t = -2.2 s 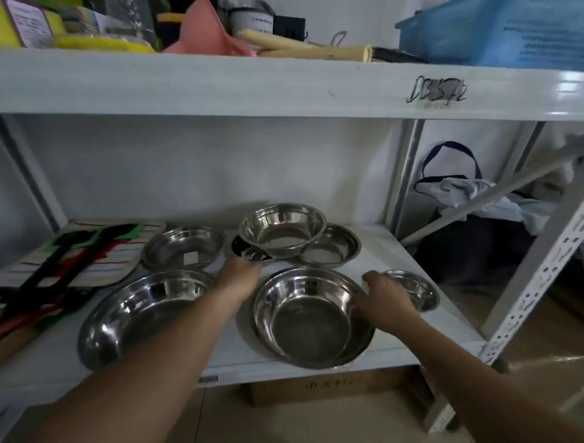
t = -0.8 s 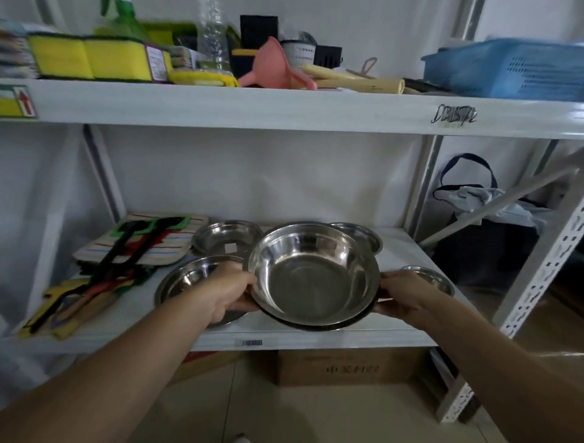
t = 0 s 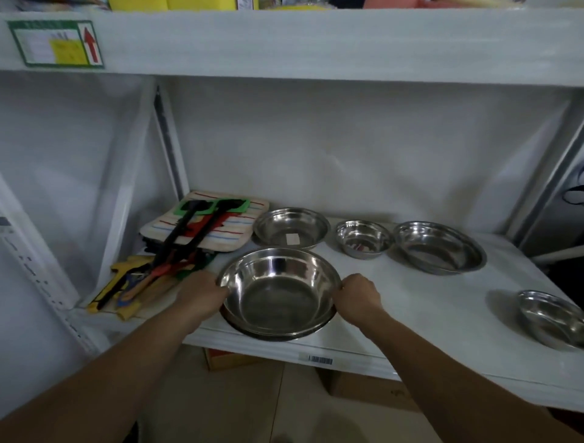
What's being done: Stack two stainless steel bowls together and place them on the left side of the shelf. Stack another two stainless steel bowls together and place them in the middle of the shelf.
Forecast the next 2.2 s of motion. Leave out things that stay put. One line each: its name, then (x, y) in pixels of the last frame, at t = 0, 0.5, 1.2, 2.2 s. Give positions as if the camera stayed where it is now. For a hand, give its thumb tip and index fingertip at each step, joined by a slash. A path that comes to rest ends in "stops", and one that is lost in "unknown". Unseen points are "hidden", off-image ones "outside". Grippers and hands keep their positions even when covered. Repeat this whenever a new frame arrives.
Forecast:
large stainless steel bowl: (278, 290) (258, 292) (261, 297) (261, 297)
medium steel bowl with white sticker: (291, 228) (291, 228) (287, 234) (378, 265)
medium stainless steel bowl: (439, 248) (439, 248) (441, 252) (393, 225)
left hand: (232, 290)/(229, 299) (210, 286)/(211, 290) (266, 234)/(257, 234) (360, 246)/(361, 239)
right hand: (339, 290)/(338, 301) (315, 287)/(317, 300) (437, 266)/(441, 263) (481, 258)/(477, 265)

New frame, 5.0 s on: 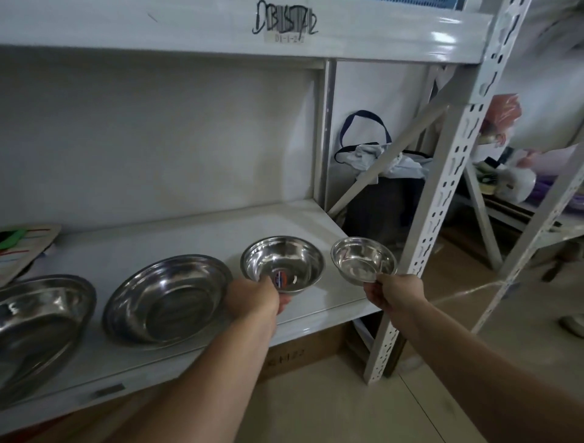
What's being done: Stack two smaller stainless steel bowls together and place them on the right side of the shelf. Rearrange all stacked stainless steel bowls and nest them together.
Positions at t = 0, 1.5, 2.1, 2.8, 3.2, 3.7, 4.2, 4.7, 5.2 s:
wide stainless steel basin: hidden hidden hidden hidden hidden hidden (25, 345) (165, 302) (166, 304)
medium stainless steel bowl: (170, 301) (170, 301) (122, 256) outside outside (10, 339) (28, 334) (165, 295) (168, 296)
left hand: (264, 276)/(266, 283) (100, 336)/(112, 349) (59, 287)/(70, 288) outside outside outside outside (98, 326)/(106, 320) (272, 301)/(277, 309)
right hand: (375, 281)/(373, 282) (230, 307)/(230, 307) (190, 263)/(187, 264) (48, 333)/(68, 331) (49, 334)/(81, 306) (145, 306)/(164, 283) (97, 332)/(109, 323) (231, 305)/(219, 301) (357, 279)/(354, 284)

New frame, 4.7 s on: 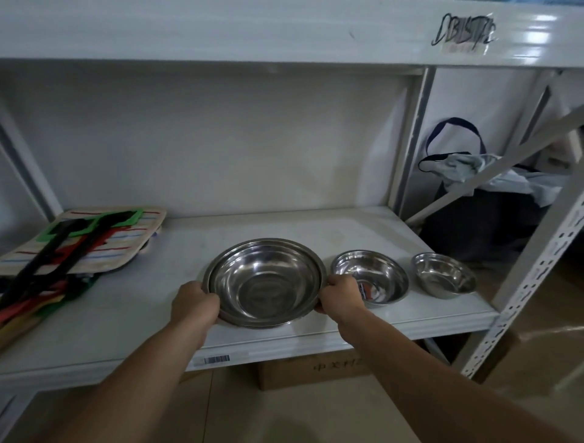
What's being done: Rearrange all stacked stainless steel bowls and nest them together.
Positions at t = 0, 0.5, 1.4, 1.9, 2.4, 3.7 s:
small steel bowl with red sticker: (370, 278) (371, 277) (279, 240) (266, 280) (257, 290) (268, 296)
smallest stainless steel bowl: (443, 275) (435, 275) (397, 222) (320, 229) (272, 278) (274, 290)
left hand: (212, 301)/(215, 297) (369, 303)/(375, 311) (253, 259)/(257, 264) (232, 287)/(232, 291) (202, 279)/(203, 286) (240, 283)/(218, 272)
right hand: (325, 301)/(313, 295) (455, 294)/(450, 299) (422, 256)/(413, 251) (346, 254)/(336, 257) (293, 281)/(287, 286) (295, 280)/(314, 267)

